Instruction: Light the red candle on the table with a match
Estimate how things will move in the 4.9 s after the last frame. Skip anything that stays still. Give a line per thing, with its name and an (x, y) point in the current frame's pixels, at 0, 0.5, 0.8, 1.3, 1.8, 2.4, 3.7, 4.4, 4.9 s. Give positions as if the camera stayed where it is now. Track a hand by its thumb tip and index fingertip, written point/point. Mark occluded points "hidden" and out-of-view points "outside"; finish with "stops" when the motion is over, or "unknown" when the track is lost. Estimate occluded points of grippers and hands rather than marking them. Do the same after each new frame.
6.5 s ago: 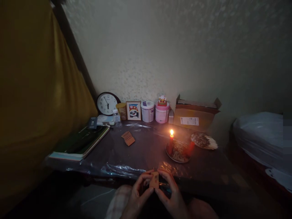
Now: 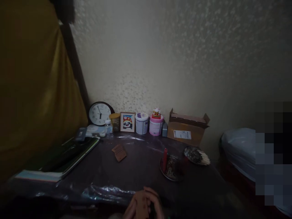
small brown matchbox: hidden (138, 203) (139, 213) outside (143, 217) outside outside (140, 214) (139, 218)
wooden matchstick: hidden hidden hidden hidden hidden hidden hidden (149, 193) (146, 203)

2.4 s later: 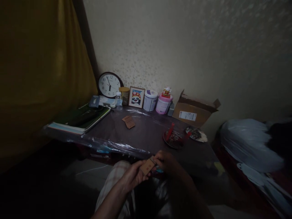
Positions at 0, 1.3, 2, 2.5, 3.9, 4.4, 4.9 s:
small brown matchbox: (148, 165) (149, 167) (148, 162) (147, 164) (148, 159) stops
wooden matchstick: hidden hidden (155, 152) (152, 157) hidden hidden (165, 158)
left hand: (146, 161)/(154, 162) (149, 164)/(152, 158) (147, 160)/(149, 153) (148, 158)/(149, 152) (147, 158)/(148, 152) (149, 162)/(150, 155) (150, 163)/(150, 157)
right hand: (155, 160)/(153, 163) (156, 163)/(154, 165) (155, 153)/(154, 156) (152, 157)/(153, 159) (152, 163)/(152, 166) (160, 157)/(160, 159) (162, 155)/(163, 150)

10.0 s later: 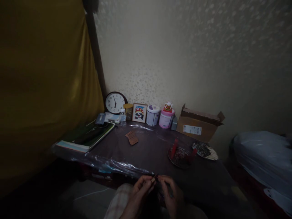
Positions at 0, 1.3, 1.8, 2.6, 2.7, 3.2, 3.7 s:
left hand: (150, 181)/(152, 181) (149, 179)/(152, 180) (149, 179)/(152, 181) (150, 179)/(152, 178) (150, 179)/(151, 178) (150, 177)/(150, 176) (150, 176)/(149, 175)
right hand: (162, 181)/(159, 180) (162, 181)/(159, 180) (162, 182)/(159, 180) (161, 180)/(158, 178) (161, 180)/(158, 178) (163, 178)/(160, 176) (168, 178)/(164, 175)

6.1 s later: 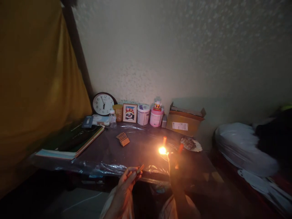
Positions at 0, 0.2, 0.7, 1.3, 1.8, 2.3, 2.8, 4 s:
wooden matchstick: (167, 153) (168, 152) (170, 148) (173, 145) (175, 140) (173, 138) (171, 137) (169, 137)

